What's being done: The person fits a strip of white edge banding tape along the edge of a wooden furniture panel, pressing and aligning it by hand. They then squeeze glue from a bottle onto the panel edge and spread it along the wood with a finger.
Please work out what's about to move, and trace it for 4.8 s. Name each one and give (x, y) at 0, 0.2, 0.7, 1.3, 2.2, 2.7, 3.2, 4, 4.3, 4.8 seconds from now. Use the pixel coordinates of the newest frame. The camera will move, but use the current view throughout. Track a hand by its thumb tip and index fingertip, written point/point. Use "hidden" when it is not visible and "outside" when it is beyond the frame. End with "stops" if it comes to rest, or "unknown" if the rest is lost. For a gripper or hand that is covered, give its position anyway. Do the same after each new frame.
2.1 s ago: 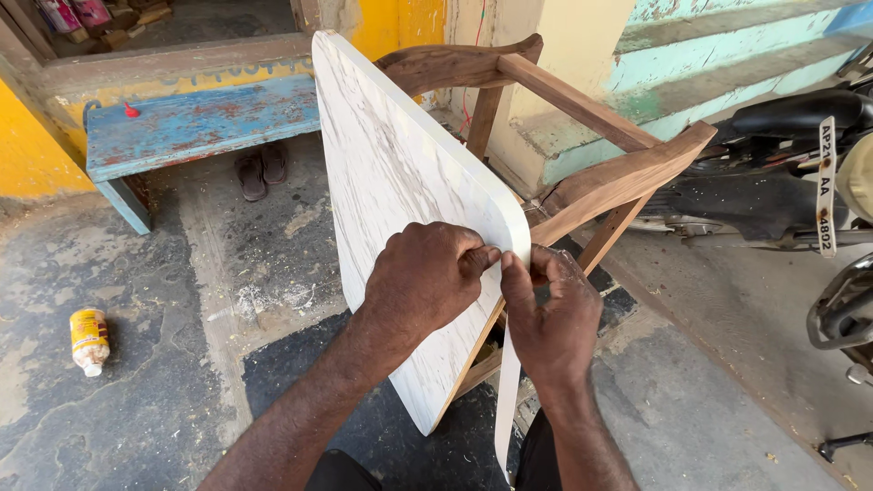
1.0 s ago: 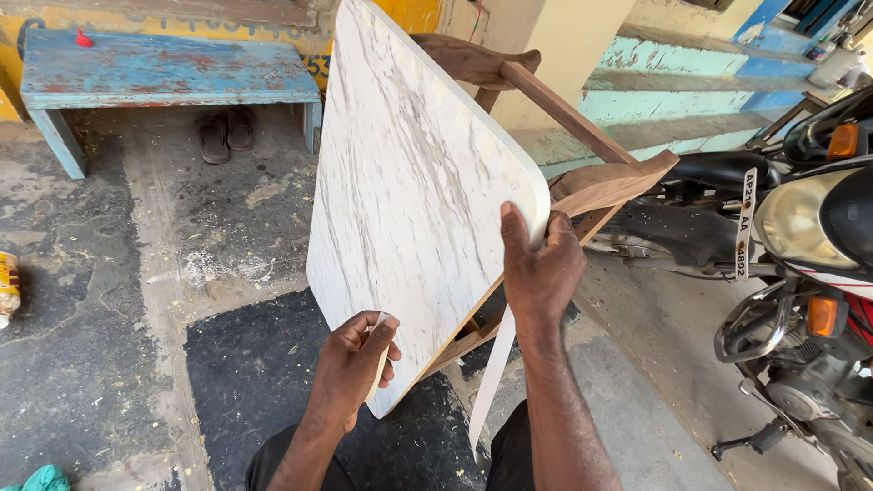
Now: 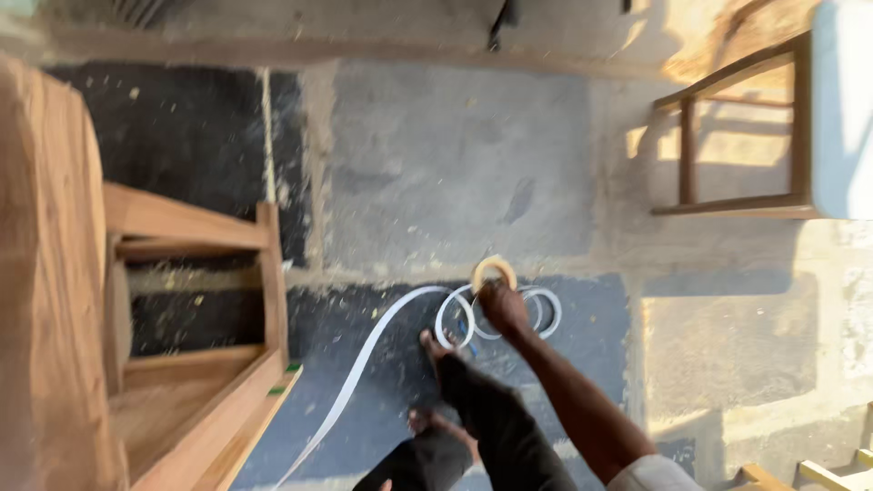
wooden table with white marble-pattern top: (150, 327) (150, 327) (150, 327) (150, 327) outside outside outside (86, 388) (79, 382) (71, 373)
white edge banding strip: (375, 334) (375, 334) (375, 334) (375, 334) (375, 334) (375, 334) (375, 334) (375, 334) (375, 334) (265, 412)
roll of beige masking tape: (494, 276) (485, 259) (452, 251) stops
left hand: (335, 459)/(324, 443) outside outside outside (127, 432)/(137, 411) outside unknown
right hand: (479, 292)/(484, 293) (466, 279)/(479, 268) (460, 387)/(454, 384) (229, 426)/(245, 399) outside/(109, 460) (166, 331)/(257, 309) (240, 362)/(288, 355) (307, 313)/(359, 305) (306, 310)/(357, 305) (325, 386)/(332, 367)

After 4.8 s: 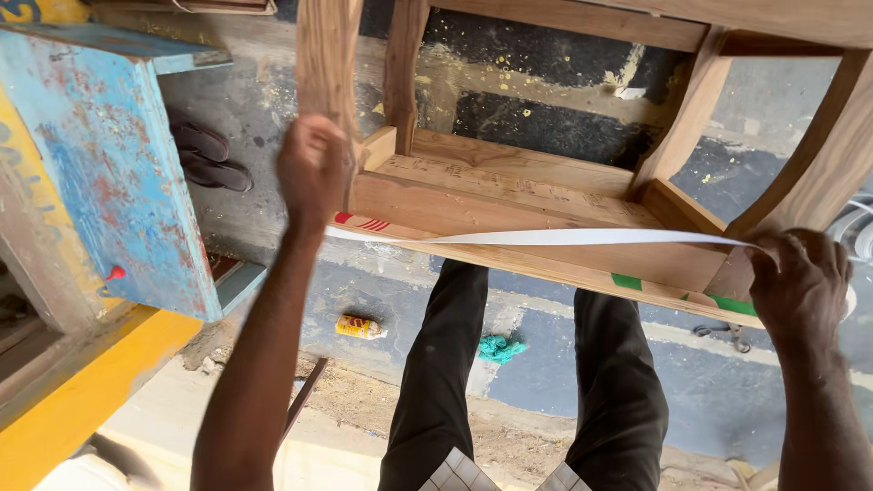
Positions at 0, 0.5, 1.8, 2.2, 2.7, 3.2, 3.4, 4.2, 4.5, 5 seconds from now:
white edge banding strip: (587, 237) (607, 337) (815, 427) (717, 352) (850, 344) (865, 281) (708, 245) (797, 279) (819, 266) (769, 174)
left hand: (350, 130)/(339, 125) (498, 305)/(486, 298) (732, 350)/(757, 335) (732, 393)/(726, 379) (787, 361)/(784, 332) outside outside/(866, 329) (792, 317)/(803, 302) (805, 310)/(817, 289) (805, 201)/(794, 192)
right hand: (745, 261)/(765, 247) (785, 409)/(788, 365) outside outside outside outside outside outside outside outside

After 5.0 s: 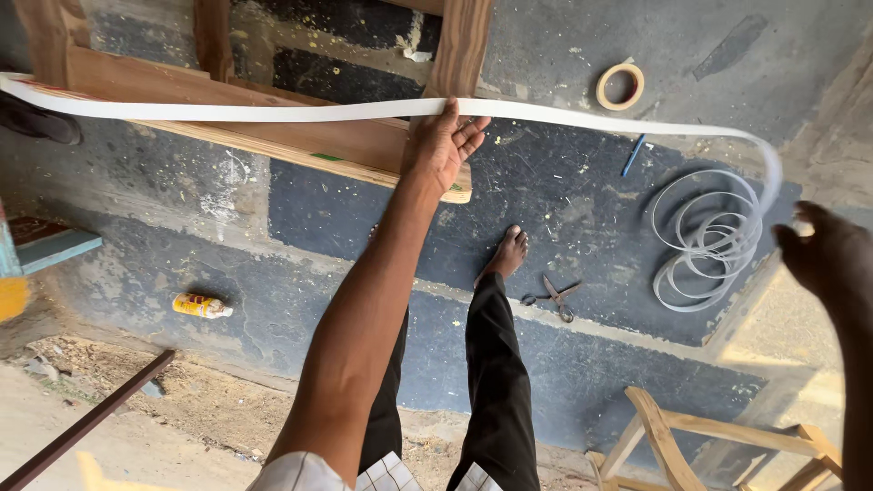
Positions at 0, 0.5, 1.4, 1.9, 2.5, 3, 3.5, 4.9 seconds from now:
white edge banding strip: (505, 110) (386, 105) (228, 49) (243, 67) outside outside outside hidden
left hand: (458, 83)/(476, 93) (344, 133)/(357, 139) (153, 147)/(150, 138) (160, 11)/(191, 2) (114, 57)/outside (243, 71)/(237, 47) (240, 74)/(233, 53) (195, 259)/(190, 267)
right hand: (765, 228)/(783, 208) (420, 131)/(427, 85) (331, 84)/(327, 55) (262, 110)/(249, 46) outside outside outside unknown

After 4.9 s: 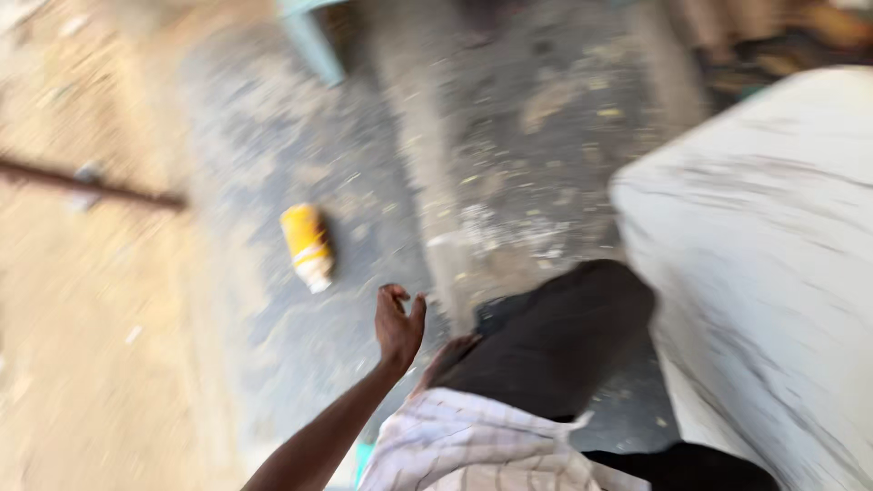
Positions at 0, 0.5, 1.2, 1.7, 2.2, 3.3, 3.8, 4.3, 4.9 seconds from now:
glue bottle with yellow label: (307, 245) (307, 245) (540, 97) outside outside (751, 36) (723, 57) (709, 62) outside
left hand: (421, 294)/(404, 291) (324, 241)/(264, 238) (533, 35)/(551, 43) outside outside outside outside/(755, 25) (756, 2)/(742, 31) outside

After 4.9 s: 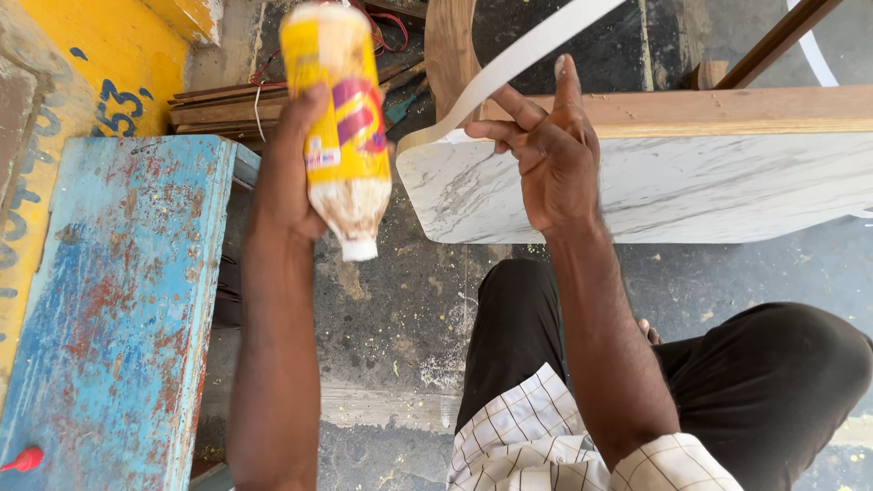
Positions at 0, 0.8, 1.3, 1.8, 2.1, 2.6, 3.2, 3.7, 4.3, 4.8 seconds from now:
white edge banding strip: (546, 38) outside outside outside (674, 41) stops
glue bottle with yellow label: (341, 123) (496, 1) outside (538, 20) outside outside outside (429, 36) (384, 34) (386, 52)
left hand: (314, 96)/(352, 88) outside outside outside outside outside outside outside outside outside
right hand: (537, 126)/(575, 66) (483, 165)/(469, 138) (453, 183)/(450, 142) (516, 156)/(529, 125) (567, 220)/(559, 141) (490, 135)/(493, 128) (535, 189)/(528, 106) (538, 185)/(524, 128) (503, 190)/(528, 122) (494, 180)/(495, 168)

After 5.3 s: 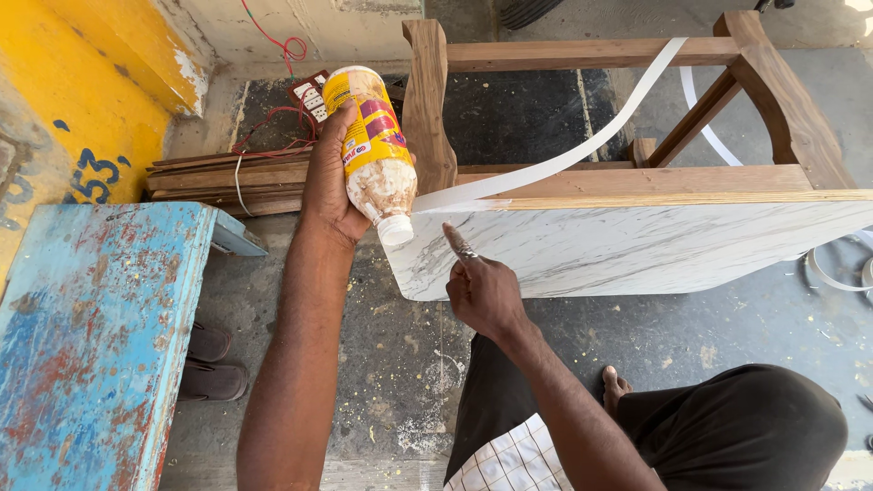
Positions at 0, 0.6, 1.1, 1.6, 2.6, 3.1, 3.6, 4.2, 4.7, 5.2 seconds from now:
glue bottle with yellow label: (371, 150) (370, 155) (365, 159) (368, 158) (436, 100) (410, 120) (374, 141) (366, 146) stops
left hand: (344, 105)/(373, 107) (344, 108)/(372, 110) (341, 113)/(373, 118) (346, 114)/(373, 118) (429, 71)/(419, 62) (375, 83)/(397, 81) (340, 110)/(358, 105) (331, 113)/(352, 107) (331, 108)/(351, 101) (335, 113)/(355, 108)
right hand: (470, 274)/(461, 228) (470, 264)/(471, 208) (461, 257)/(457, 214) (503, 242)/(511, 193) (462, 252)/(448, 209) (537, 258)/(530, 210) (529, 255)/(530, 269) (487, 252)/(489, 269) (481, 260)/(489, 245) (473, 247)/(480, 265)

